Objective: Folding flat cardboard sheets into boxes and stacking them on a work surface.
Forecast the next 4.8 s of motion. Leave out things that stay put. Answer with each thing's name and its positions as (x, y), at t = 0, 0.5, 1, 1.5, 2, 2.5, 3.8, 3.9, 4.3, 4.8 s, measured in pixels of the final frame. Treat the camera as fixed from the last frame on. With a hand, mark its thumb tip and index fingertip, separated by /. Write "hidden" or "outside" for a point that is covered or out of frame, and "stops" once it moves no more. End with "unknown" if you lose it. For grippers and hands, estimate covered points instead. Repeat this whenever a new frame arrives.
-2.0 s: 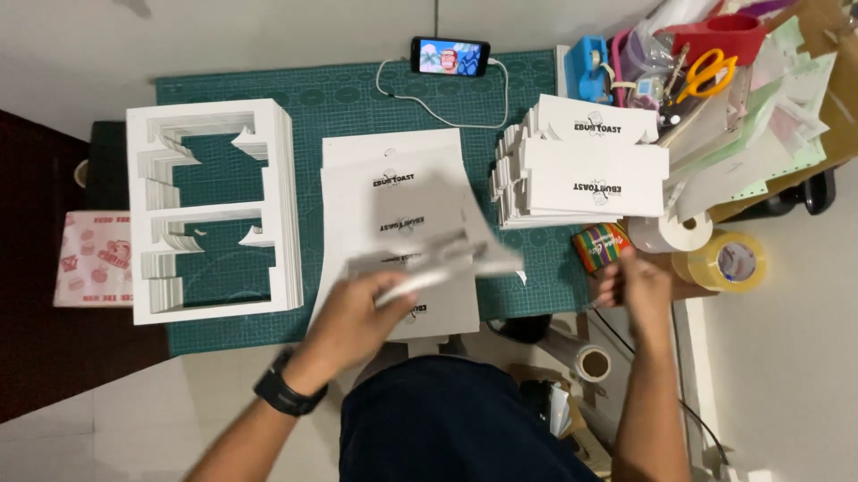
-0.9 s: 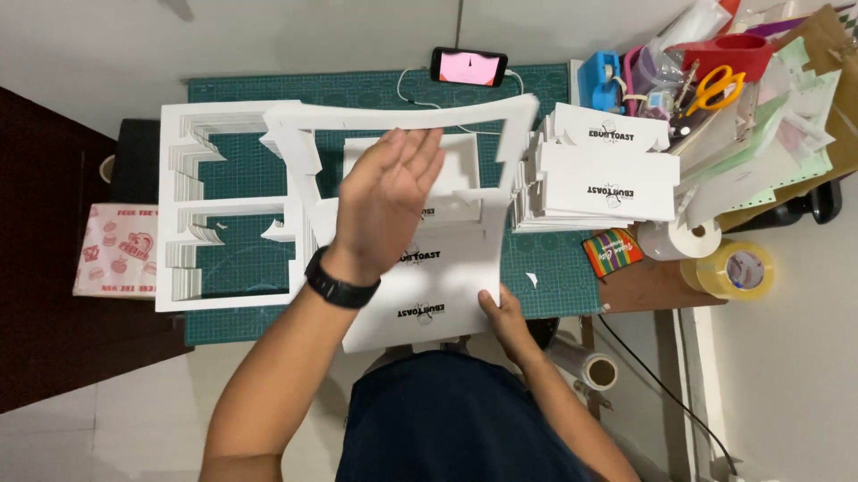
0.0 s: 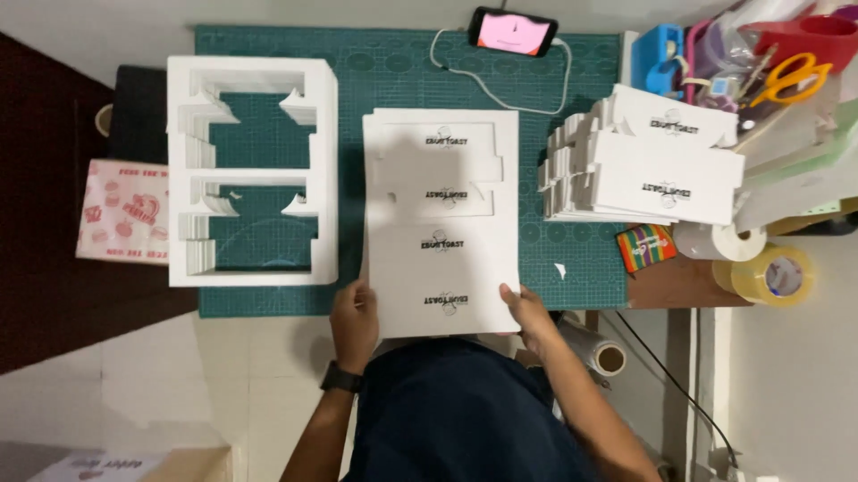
left hand: (371, 289)/(365, 282) (389, 283)/(380, 280) (386, 274)/(369, 261) (390, 239)/(379, 252) (406, 262)/(388, 268) (386, 295)/(370, 286) (416, 312)/(412, 316) (415, 312)/(407, 315) (401, 320)/(404, 334) (391, 292)/(369, 305)
right hand: (489, 277)/(503, 283) (488, 277)/(508, 286) (461, 267)/(458, 263) (391, 256)/(407, 272) (400, 265)/(406, 276) (399, 274)/(411, 285) (436, 313)/(450, 310) (435, 314)/(449, 309) (434, 309)/(448, 307) (399, 309)/(417, 315)

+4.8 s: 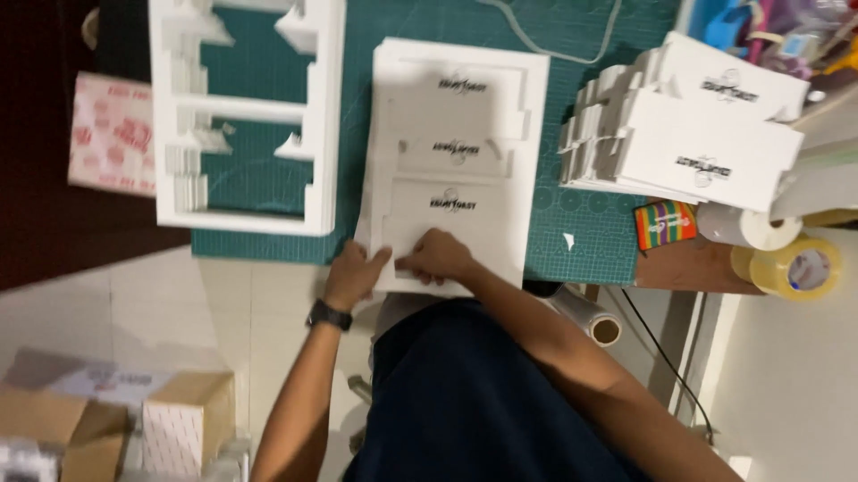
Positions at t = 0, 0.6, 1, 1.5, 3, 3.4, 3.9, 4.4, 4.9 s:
left hand: (391, 249)/(367, 259) (402, 256)/(386, 274) (402, 244)/(385, 270) (407, 248)/(384, 276) (396, 270)/(367, 244) (389, 271)/(362, 229) (387, 262)/(365, 234) stops
right hand: (397, 267)/(416, 275) (406, 260)/(418, 274) (404, 262)/(414, 271) (411, 254)/(413, 269) (536, 252)/(537, 266) (514, 271)/(522, 275) (510, 235)/(526, 217) (505, 233)/(525, 212) (509, 212)/(518, 208)

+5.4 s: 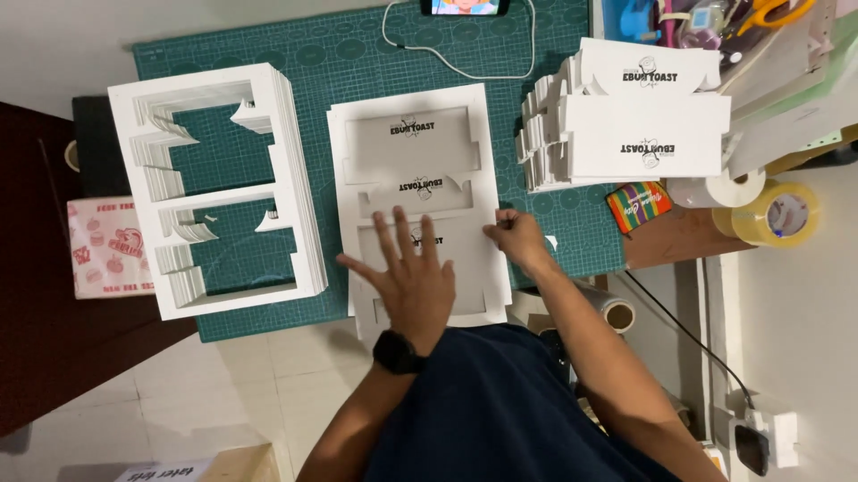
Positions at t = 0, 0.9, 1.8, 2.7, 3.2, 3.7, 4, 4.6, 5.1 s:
left hand: (445, 265)/(427, 220) (470, 233)/(413, 182) (474, 229)/(407, 181) (484, 259)/(424, 199) (482, 256)/(415, 197) (483, 292)/(441, 214) (483, 298)/(447, 225) stops
right hand: (488, 229)/(490, 220) (482, 232)/(491, 226) (483, 229)/(490, 225) (488, 258)/(495, 250) (488, 271)/(491, 259) (492, 282)/(497, 286) (494, 278)/(500, 284) (469, 280)/(482, 294) (466, 278)/(487, 286)

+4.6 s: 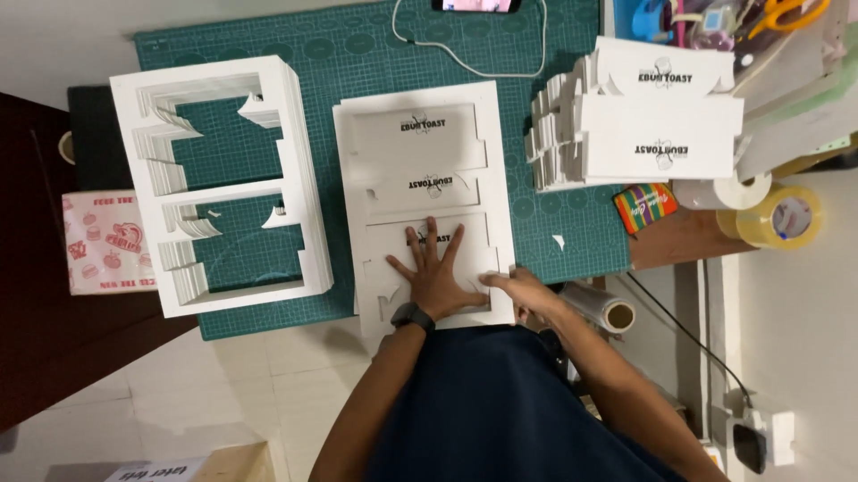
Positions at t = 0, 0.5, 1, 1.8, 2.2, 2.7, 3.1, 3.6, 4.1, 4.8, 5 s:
left hand: (495, 299)/(459, 226) (490, 301)/(462, 226) (489, 298)/(461, 225) (486, 296)/(462, 223) (481, 295)/(461, 224) (474, 293)/(462, 223) (478, 299)/(463, 225) (387, 226)/(374, 193) (376, 192)/(368, 169) (374, 185)/(369, 170) (379, 185)/(374, 168)
right hand: (480, 278)/(492, 292) (476, 276)/(495, 284) (478, 281)/(492, 296) (477, 282)/(496, 297) (469, 275)/(486, 293) (472, 279)/(485, 299) (471, 286)/(476, 297) (478, 280)/(492, 298) (491, 275)/(497, 294) (498, 322)/(491, 266) (498, 320)/(495, 263)

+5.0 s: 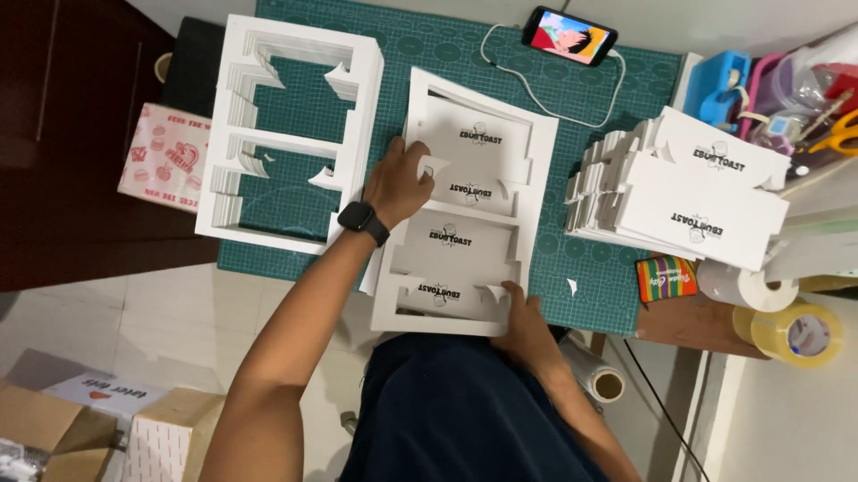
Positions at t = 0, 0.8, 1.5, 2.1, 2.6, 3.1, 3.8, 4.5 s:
white die-cut cardboard frame sheets: (460, 212) (467, 178) (447, 253) (395, 307) (378, 327) (296, 264) (222, 160) (214, 106)
left hand: (425, 175)/(425, 159) (422, 269)/(394, 210) (382, 235)/(375, 207) (320, 320)/(303, 308) (275, 347)/(260, 342) (262, 332)/(140, 256) (161, 222)/(145, 147) (122, 166)/(124, 94)
right hand: (491, 338)/(505, 284) (761, 171)/(668, 157) unknown

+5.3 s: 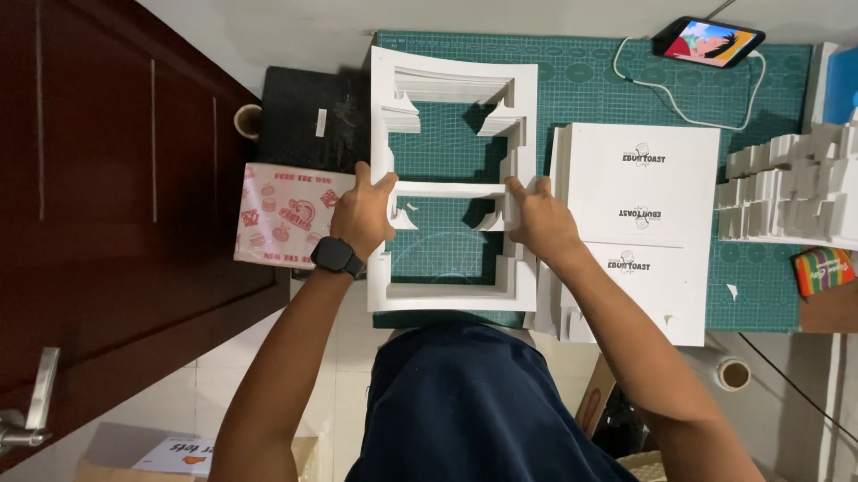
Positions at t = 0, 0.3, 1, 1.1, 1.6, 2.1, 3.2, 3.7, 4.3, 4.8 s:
white printed cardboard box blanks: (630, 292) (630, 292) (630, 292) (630, 292) (630, 292) (612, 292) (784, 333) outside outside outside
left hand: (382, 225)/(390, 185) (387, 233)/(393, 181) (386, 231)/(395, 185) (386, 231)/(395, 184) (396, 237)/(395, 176) (549, 327)/(550, 310) (812, 334)/(818, 310) (633, 313)/(594, 283) (585, 334)/(555, 314) (590, 321)/(569, 308)
right hand: (517, 236)/(511, 183) (507, 238)/(505, 186) (506, 238)/(501, 188) (505, 238)/(501, 186) (504, 245)/(511, 177) (671, 300)/(698, 296) (776, 338)/(758, 316) outside (726, 323)/(720, 309) (701, 324)/(704, 302)

